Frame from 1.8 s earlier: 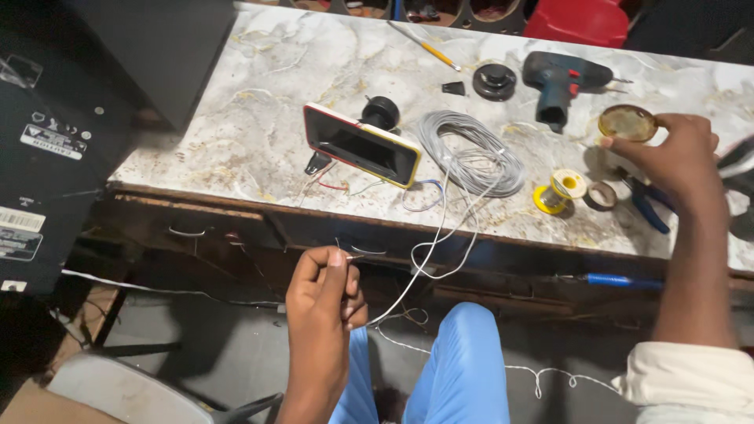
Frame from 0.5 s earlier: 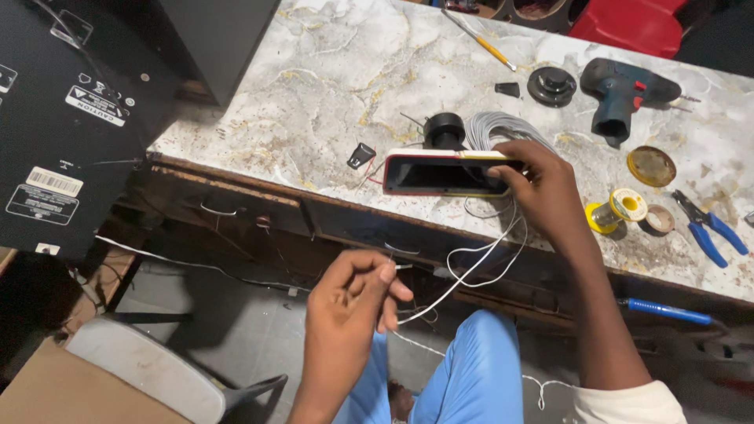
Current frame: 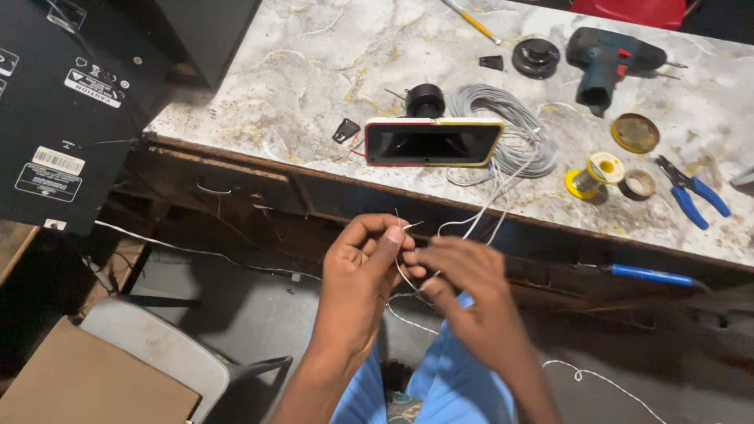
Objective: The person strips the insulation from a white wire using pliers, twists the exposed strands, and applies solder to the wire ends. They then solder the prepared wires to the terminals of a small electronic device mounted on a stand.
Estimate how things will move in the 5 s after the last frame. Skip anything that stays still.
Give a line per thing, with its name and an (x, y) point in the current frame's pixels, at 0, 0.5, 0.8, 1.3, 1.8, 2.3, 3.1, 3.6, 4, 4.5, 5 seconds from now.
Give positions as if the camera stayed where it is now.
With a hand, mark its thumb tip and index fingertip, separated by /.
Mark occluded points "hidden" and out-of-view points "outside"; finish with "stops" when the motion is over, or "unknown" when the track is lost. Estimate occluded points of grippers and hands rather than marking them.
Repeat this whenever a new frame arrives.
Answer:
white wire: (467, 233) (485, 260) (475, 248) (476, 251) (478, 245) (475, 244) (461, 208) (456, 212) (453, 212) (454, 211) (447, 214)
left hand: (394, 230)/(403, 226) (413, 265)/(418, 258) (439, 264)/(442, 255) (461, 289)/(463, 277) (460, 281)/(457, 282) (462, 282)/(463, 282) (425, 152)/(433, 132) (424, 140)/(432, 125) (414, 137)/(423, 117) (422, 144)/(428, 131) (422, 141)/(434, 124)
right hand: (426, 281)/(425, 257) (430, 319)/(440, 301) (472, 282)/(463, 266) (483, 283)/(468, 278) (479, 278)/(466, 281) (490, 274)/(473, 270) (625, 347)/(618, 339) (617, 343)/(610, 334) (627, 355)/(618, 347) (624, 355)/(616, 346) (649, 292)/(641, 293)

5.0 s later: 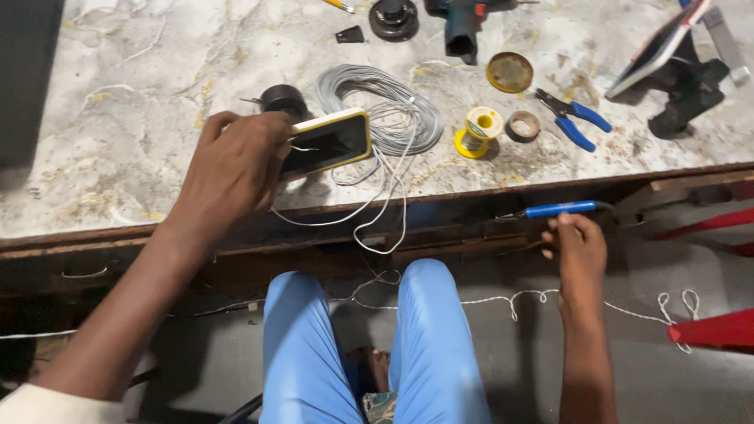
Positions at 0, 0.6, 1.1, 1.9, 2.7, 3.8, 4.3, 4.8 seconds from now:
black horn speaker with yellow and red rim: (304, 148) (308, 147) (306, 148) (310, 147) (310, 147) (299, 145) (292, 146) (288, 147)
white wire: (338, 220) (344, 224) (343, 224) (347, 222) (346, 223) (347, 213) (328, 214) (322, 215)
blue soldering iron: (542, 211) (551, 211) (679, 206) (629, 141) (625, 140) (628, 147) (608, 164) (590, 179)
left hand: (284, 150)/(285, 130) (289, 141)/(286, 126) (282, 140)/(278, 127) (278, 140)/(273, 129) (278, 141)/(273, 132) (271, 140)/(263, 131) (267, 138)/(259, 131) (266, 132)/(261, 127)
right hand: (564, 218)/(558, 220) (564, 196)/(560, 201) (720, 195)/(699, 203) (670, 125)/(652, 136) (666, 122)/(645, 136) (658, 134)/(642, 138) unknown

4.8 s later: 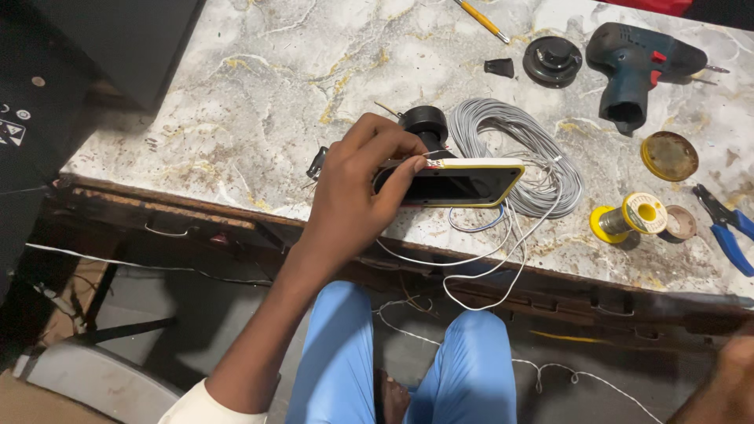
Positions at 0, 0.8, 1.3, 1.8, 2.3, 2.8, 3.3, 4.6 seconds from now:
blue soldering iron: (725, 299) outside outside outside (712, 195) (608, 124) (590, 117) (577, 96)
right hand: outside outside outside outside outside/(732, 187) (700, 94)/(667, 105) (675, 80)/(650, 86) (655, 42)/(641, 50)

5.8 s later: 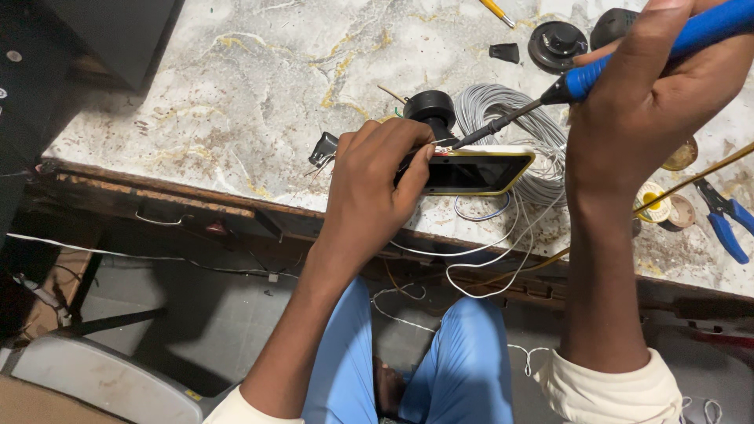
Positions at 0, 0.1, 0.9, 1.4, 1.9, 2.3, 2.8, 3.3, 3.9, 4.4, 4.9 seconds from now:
white wire: (461, 251) (461, 251) (458, 253) (442, 254) (444, 256) (443, 256) (444, 257) (443, 256) (460, 254) stops
blue soldering iron: (581, 82) (581, 82) (739, 232) outside outside outside outside outside outside (619, 90) (591, 88)
left hand: (431, 153)/(426, 142) (431, 153)/(427, 141) (428, 151)/(425, 142) (416, 146)/(409, 146) (416, 147)/(412, 142) (415, 147)/(411, 143) (415, 148)/(410, 143) (413, 149)/(410, 145) (424, 154)/(421, 144) (434, 156)/(430, 146) (436, 155)/(432, 145)
right hand: (661, 31)/(646, 37) (663, 30)/(647, 36) outside outside outside outside outside outside outside (730, 42)/(671, 74) (690, 39)/(651, 49)

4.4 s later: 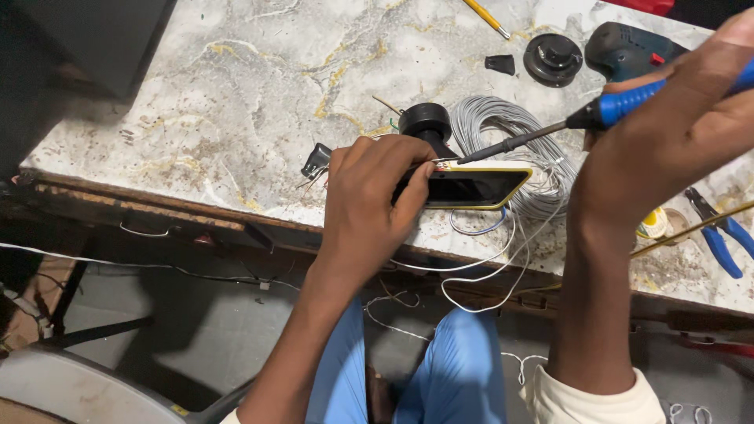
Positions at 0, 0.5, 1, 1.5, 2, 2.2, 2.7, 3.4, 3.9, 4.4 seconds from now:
white wire: (459, 267) (459, 268) (457, 268) (457, 269) (457, 270) (458, 270) (460, 263) (459, 251) (460, 252) (469, 262)
blue soldering iron: (615, 107) (588, 106) (590, 105) (589, 106) (595, 108) (615, 113) (693, 196) (652, 297) hidden hidden
left hand: (430, 170)/(426, 160) (432, 169)/(428, 159) (430, 168)/(428, 158) (431, 170)/(427, 159) (431, 172)/(426, 162) (431, 171)/(427, 160) (428, 179)/(424, 166) (425, 220)/(428, 199) (427, 213)/(426, 193) (422, 193)/(420, 183)
right hand: (725, 64)/(666, 92) (687, 60)/(647, 68) (685, 67)/(639, 93) (684, 67)/(637, 92) (693, 70)/(628, 102) (709, 89)/(635, 110) (720, 209)/(678, 214) (721, 343)/(689, 341) unknown

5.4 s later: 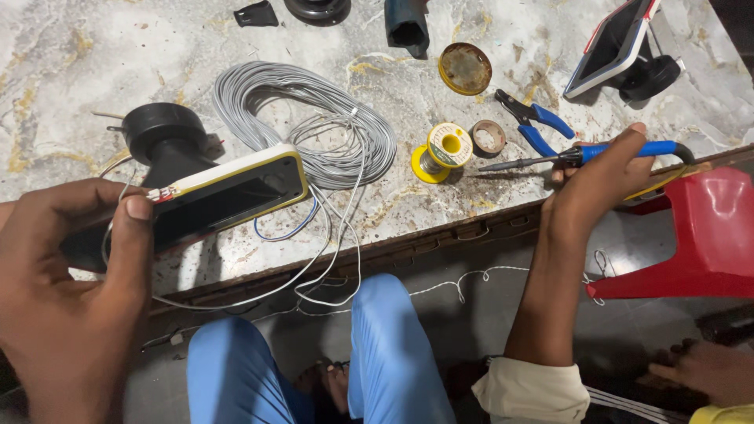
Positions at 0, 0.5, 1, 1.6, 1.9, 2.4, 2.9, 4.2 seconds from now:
blue soldering iron: (591, 153) (588, 152) (522, 159) (366, 60) (333, 61) (314, 64) (279, 55) (493, 109)
left hand: (141, 203)/(124, 207) (140, 202)/(125, 203) (147, 202)/(137, 189) (163, 194)/(143, 186) (166, 194)/(143, 187) (172, 194)/(150, 190) (165, 195)/(148, 183) (158, 196)/(148, 190)
right hand: (643, 127)/(624, 131) (637, 125)/(616, 135) (583, 171)/(560, 178) (391, 42)/(372, 71) (367, 29)/(349, 64) (356, 17)/(333, 69) (350, 13)/(334, 61) (522, 111)/(492, 133)

